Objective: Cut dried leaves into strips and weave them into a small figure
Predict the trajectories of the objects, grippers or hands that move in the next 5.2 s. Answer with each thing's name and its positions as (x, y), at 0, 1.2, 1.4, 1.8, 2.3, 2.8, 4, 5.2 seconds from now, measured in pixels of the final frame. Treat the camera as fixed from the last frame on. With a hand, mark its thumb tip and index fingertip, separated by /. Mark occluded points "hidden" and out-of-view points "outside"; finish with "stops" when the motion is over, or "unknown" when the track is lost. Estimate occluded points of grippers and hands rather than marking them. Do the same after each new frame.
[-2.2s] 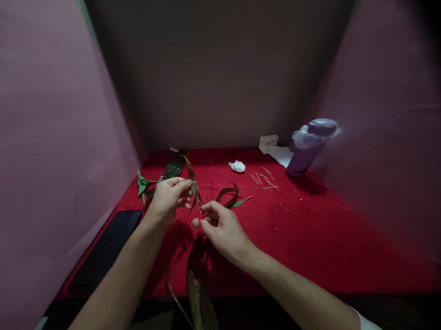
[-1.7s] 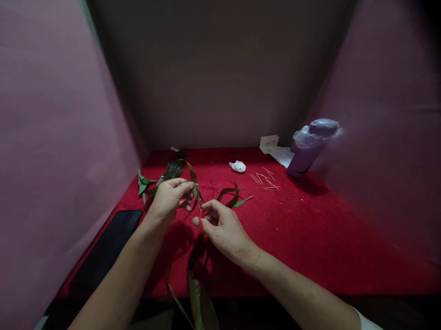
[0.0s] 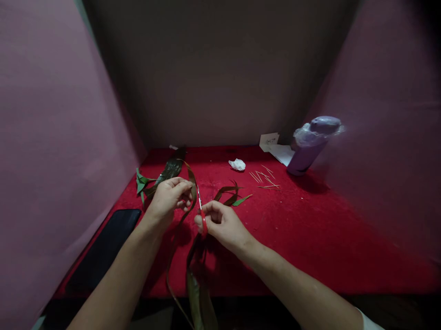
red-handled scissors: (203, 214) (203, 214) (203, 214) (205, 212) (207, 210) (208, 209) (247, 190) (255, 193)
long dried leaf split into strips: (196, 261) (196, 261) (197, 261) (196, 260) (195, 261) (194, 256) (195, 250) (195, 252)
left hand: (194, 185)/(191, 191) (197, 185)/(194, 192) (198, 186)/(195, 193) (200, 188)/(197, 195) (200, 192)/(196, 201) (204, 188)/(201, 195) (199, 188)/(194, 195) (198, 184)/(193, 190)
right hand: (194, 219)/(201, 217) (195, 217)/(200, 214) (196, 218)/(201, 214) (197, 217)/(203, 212) (198, 214)/(204, 212) (201, 212)/(205, 211) (255, 193)/(251, 197) (258, 163)/(258, 166)

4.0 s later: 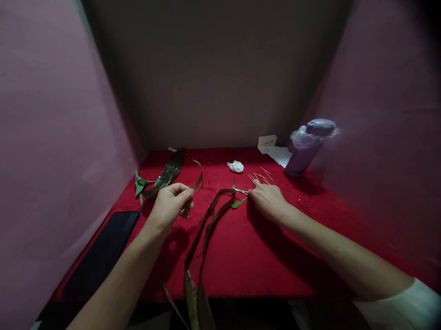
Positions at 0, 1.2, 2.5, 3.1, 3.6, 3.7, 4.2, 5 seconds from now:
red-handled scissors: (245, 192) (252, 194) (252, 194) (252, 194) (249, 193) (247, 192) (262, 189) (247, 200)
left hand: (196, 190)/(192, 197) (196, 186)/(191, 192) (196, 208)/(194, 206) (205, 209)/(203, 211) (203, 208)/(200, 205) (204, 207)/(201, 205) (200, 206)/(196, 208) (197, 201)/(194, 202)
right hand: (253, 195)/(249, 199) (256, 166)/(255, 168) (198, 188)/(195, 186) (208, 186)/(205, 187) (260, 193)/(258, 194) (258, 197)/(254, 195) (270, 197)/(264, 195) (257, 201)/(257, 207)

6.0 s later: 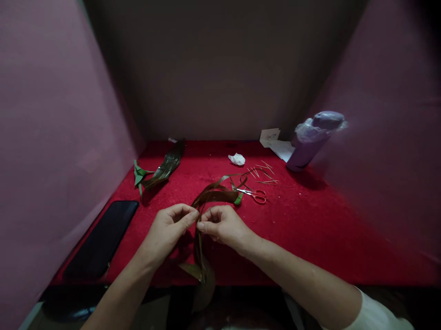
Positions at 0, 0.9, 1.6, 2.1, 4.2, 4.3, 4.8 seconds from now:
long dried leaf split into strips: (198, 243) (196, 238) (197, 239) (191, 234) (198, 227) (199, 226) (201, 225)
left hand: (199, 212)/(199, 217) (197, 209)/(196, 206) (202, 208)/(199, 214) (181, 207)/(179, 217) (191, 104)/(194, 105) (214, 122)/(215, 129) (201, 158)/(203, 153)
right hand: (197, 225)/(203, 227) (198, 221)/(206, 225) (202, 208)/(205, 209) (213, 207)/(214, 209) (224, 191)/(226, 195) stops

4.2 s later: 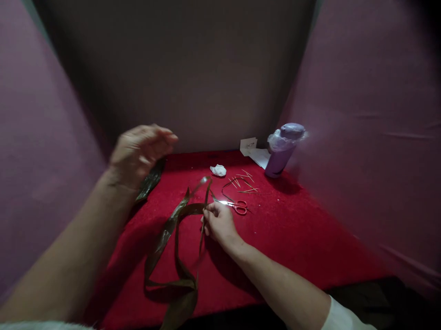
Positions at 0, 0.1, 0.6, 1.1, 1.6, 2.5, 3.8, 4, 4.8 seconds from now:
long dried leaf split into strips: (176, 252) (177, 251) (179, 251) (181, 264) (181, 270) (153, 267) (163, 242) (169, 237) (180, 239)
left hand: (159, 128)/(164, 128) (186, 142)/(189, 148) (179, 175)/(181, 171) (187, 218)/(188, 212) outside/(182, 317) (156, 287)/(158, 275) (162, 252)/(167, 247) (166, 254)/(172, 251) (175, 260)/(185, 263)
right hand: (204, 209)/(206, 212) (205, 206)/(207, 209) (202, 207)/(204, 211) (200, 208)/(202, 211) (200, 210)/(204, 212) (205, 190)/(208, 194) (158, 201)/(148, 194) (173, 210)/(171, 211) (180, 212)/(182, 212)

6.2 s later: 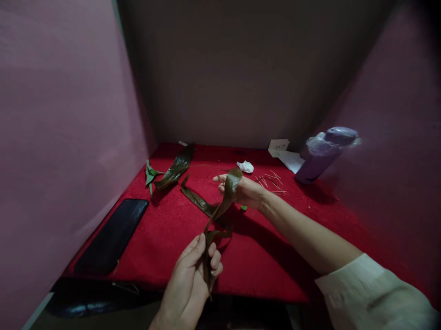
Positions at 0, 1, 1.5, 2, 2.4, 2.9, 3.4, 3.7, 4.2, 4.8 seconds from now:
long dried leaf split into strips: (217, 216) (213, 224) (214, 222) (211, 214) (215, 217) (217, 219) (218, 221) (219, 222) (220, 224) (221, 225)
left hand: (209, 237)/(207, 245) (213, 229)/(222, 232) (219, 232)/(232, 241) (222, 227)/(237, 234) (223, 228)/(235, 236) (227, 224)/(238, 236) (229, 227)/(239, 241) (231, 228)/(241, 243) (232, 232)/(242, 245) (233, 234)/(242, 244)

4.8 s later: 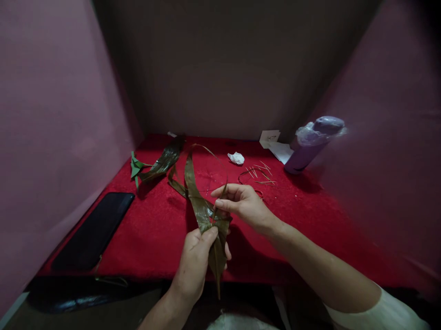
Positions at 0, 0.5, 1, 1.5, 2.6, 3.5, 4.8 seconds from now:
long dried leaf split into strips: (206, 216) (206, 217) (206, 215) (201, 211) (193, 209) (190, 207) (199, 206)
left hand: (218, 225)/(228, 234) (219, 227)/(230, 238) (218, 226)/(229, 242) (215, 219)/(224, 221) (212, 220)/(219, 209) (202, 211)/(210, 215) (208, 210)/(206, 233)
right hand: (214, 203)/(213, 197) (214, 205)/(213, 199) (227, 180)/(218, 176) (228, 193)/(210, 188) (216, 235)/(208, 236) (245, 210)/(232, 214) (214, 221)/(208, 239)

